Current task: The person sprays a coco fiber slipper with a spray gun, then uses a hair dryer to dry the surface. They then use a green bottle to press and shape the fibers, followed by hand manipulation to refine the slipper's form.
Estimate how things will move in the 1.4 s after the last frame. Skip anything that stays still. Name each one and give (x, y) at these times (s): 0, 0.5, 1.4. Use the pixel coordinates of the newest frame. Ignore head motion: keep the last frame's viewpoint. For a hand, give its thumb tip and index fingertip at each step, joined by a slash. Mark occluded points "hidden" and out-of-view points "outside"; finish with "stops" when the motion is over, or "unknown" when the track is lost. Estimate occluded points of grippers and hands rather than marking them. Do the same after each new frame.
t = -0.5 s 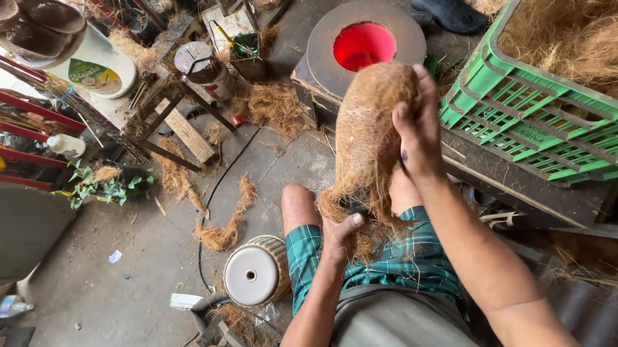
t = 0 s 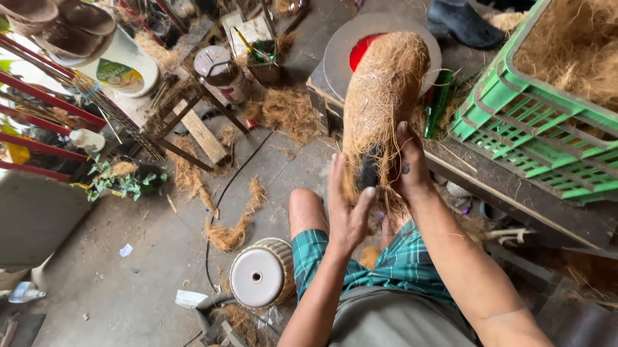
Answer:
coco fiber slipper on a shoe last: (380, 114) (394, 91) (351, 68)
left hand: (371, 186)/(339, 152) (401, 160)/(349, 129) (344, 120)/(315, 100)
right hand: (399, 124)/(389, 109) (437, 109)/(410, 86) (361, 108)/(363, 89)

